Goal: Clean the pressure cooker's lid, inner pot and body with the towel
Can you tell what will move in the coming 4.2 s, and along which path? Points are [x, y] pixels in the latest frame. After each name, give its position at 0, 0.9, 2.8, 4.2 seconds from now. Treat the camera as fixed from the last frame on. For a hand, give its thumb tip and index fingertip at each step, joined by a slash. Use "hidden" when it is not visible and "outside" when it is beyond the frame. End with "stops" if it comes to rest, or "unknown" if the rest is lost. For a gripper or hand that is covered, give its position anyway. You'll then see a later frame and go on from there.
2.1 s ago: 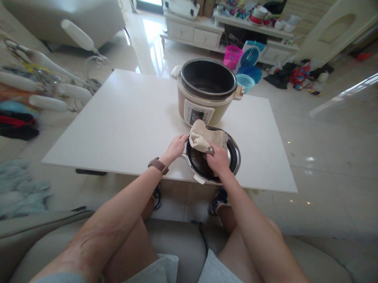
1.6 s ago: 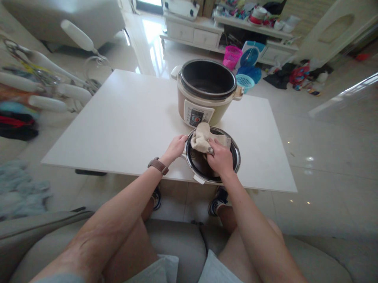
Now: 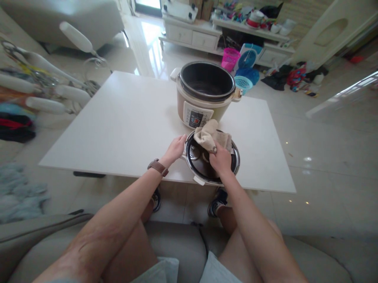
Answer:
beige patterned towel: [210, 137] [229, 140] [238, 139] [223, 145]
right hand: [212, 151]/[209, 140] [234, 140]/[235, 139] [243, 143]/[243, 142] [229, 142]/[226, 138]

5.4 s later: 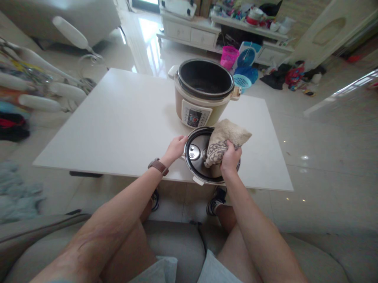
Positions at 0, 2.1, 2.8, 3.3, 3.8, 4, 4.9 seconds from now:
beige patterned towel: [225, 141] hidden hidden [246, 174] stops
round pressure cooker lid: [210, 156] [142, 131] [136, 124] [132, 118] [128, 117] stops
gold inner pot with black interior: [206, 78] [206, 78] [206, 78] [206, 78] [204, 81] [205, 79] [213, 44]
left hand: [187, 136]/[186, 145] [120, 138]/[117, 137] unknown

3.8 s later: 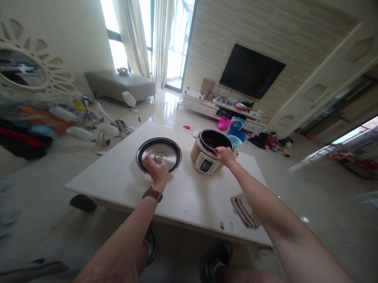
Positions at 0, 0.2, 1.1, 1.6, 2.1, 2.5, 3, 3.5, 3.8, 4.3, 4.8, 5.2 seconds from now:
beige patterned towel: [244, 211] [244, 211] [244, 211] [244, 211] [244, 211] [244, 211] [254, 209] [258, 204] [252, 186] [207, 194] [217, 187] [224, 195]
gold inner pot with black interior: [216, 143] [216, 142] [225, 131] [235, 184] [216, 197] [212, 197] [211, 196] [216, 197] [216, 198] [217, 197] [218, 195] [218, 194]
left hand: [162, 161]/[152, 152] [170, 164]/[164, 155] [174, 167]/[172, 161] [188, 173]/[188, 170] [195, 179]/[191, 184] [194, 187]/[192, 189] [194, 186]/[191, 188] [200, 192]/[197, 195] [192, 180]/[191, 186] [199, 180]/[195, 187] [199, 184]/[198, 192] [200, 186]/[198, 192]
right hand: [215, 151]/[214, 153] [217, 150]/[216, 151] [235, 131]/[237, 135] [252, 174]/[260, 183] [223, 209]/[224, 215] [212, 222]/[214, 226] [265, 210]/[268, 214] [261, 195]/[266, 198] [245, 190]/[248, 185] [204, 209]/[198, 207] [211, 199]/[204, 194] [228, 200]/[223, 199]

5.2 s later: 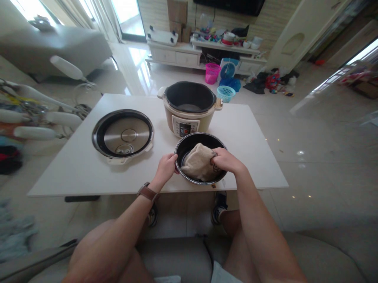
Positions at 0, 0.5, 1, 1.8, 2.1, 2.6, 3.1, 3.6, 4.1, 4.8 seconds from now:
beige patterned towel: [200, 162] [187, 169] stops
right hand: [213, 162]/[208, 163] [195, 176]/[193, 175] stops

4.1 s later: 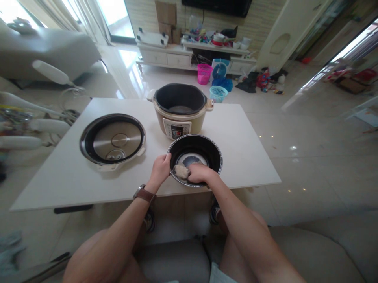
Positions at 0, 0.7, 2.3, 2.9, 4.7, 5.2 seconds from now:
beige patterned towel: [181, 171] [180, 172] [197, 156] [202, 157] [194, 151] [193, 159]
gold inner pot with black interior: [195, 160] [193, 160] [202, 162] [201, 162] [205, 160] [204, 163]
left hand: [171, 153]/[171, 166] [171, 153]/[170, 165] [178, 154]/[178, 164] [177, 156]/[178, 165] [183, 158]/[183, 166] [182, 153]/[179, 163]
right hand: [188, 179]/[188, 177] [188, 180]/[188, 177] [202, 157]/[199, 154] [209, 156]/[206, 154] [196, 161]/[192, 158] unknown

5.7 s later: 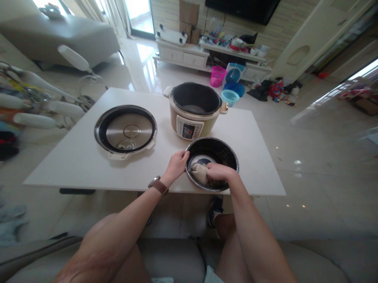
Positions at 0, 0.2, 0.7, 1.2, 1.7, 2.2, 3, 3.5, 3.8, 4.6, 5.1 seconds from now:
beige patterned towel: [198, 168] [198, 172] [199, 170] [202, 170] [193, 159] [198, 169] [196, 153] [201, 158] [200, 159] [197, 155] [202, 168]
left hand: [189, 152]/[187, 161] [189, 152]/[187, 161] [188, 152]/[187, 161] [188, 157]/[189, 167] [186, 155]/[189, 165] [186, 151]/[187, 161] [187, 154]/[187, 164] [187, 154]/[187, 164] [187, 155]/[187, 165] [194, 166]/[195, 177] [188, 150]/[187, 161]

